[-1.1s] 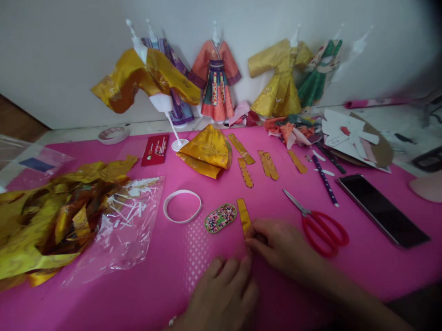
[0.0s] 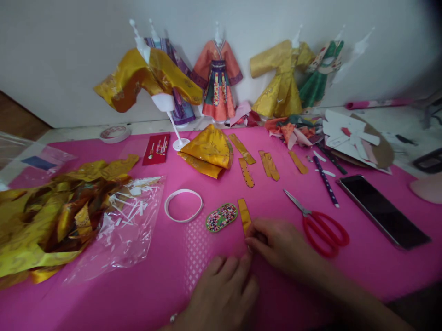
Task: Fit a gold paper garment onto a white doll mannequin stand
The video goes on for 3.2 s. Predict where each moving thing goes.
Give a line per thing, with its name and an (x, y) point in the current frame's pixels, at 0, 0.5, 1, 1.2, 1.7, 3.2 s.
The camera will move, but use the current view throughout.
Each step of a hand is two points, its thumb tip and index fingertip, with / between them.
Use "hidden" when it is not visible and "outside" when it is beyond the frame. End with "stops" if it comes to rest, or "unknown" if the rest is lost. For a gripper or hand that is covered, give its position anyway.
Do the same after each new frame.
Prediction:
left hand: (258, 289)/(250, 285) (256, 289)/(250, 286) (256, 289)/(248, 285) (257, 287)/(248, 285) (255, 289)/(247, 284) (251, 273)/(247, 271)
right hand: (252, 240)/(252, 243) (253, 240)/(251, 243) (252, 239)/(251, 241) (252, 237)/(252, 241) (250, 237)/(250, 237) (255, 239)/(251, 231)

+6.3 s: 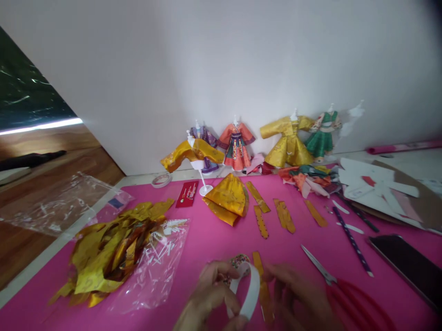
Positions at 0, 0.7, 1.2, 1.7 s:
thin white tape roll: (242, 292) (266, 316) (252, 317) (255, 323)
left hand: (239, 313)/(235, 320) (255, 325)/(257, 326) outside (245, 330)/outside

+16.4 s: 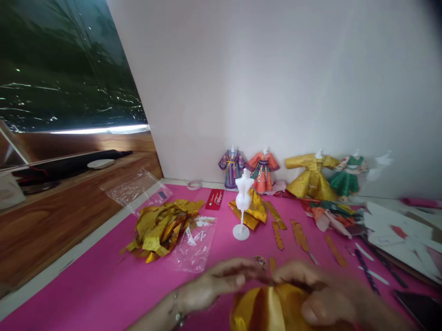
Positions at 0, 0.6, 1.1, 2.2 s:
gold paper garment with sleeves: (271, 309) (267, 285) (257, 208) (248, 153)
left hand: (250, 287)/(260, 273) (245, 272)/(228, 274) (233, 193)/(224, 204) (232, 141)/(227, 150)
right hand: (301, 315)/(276, 301) (282, 260)/(305, 274) (282, 196)/(285, 206) (267, 149)/(271, 157)

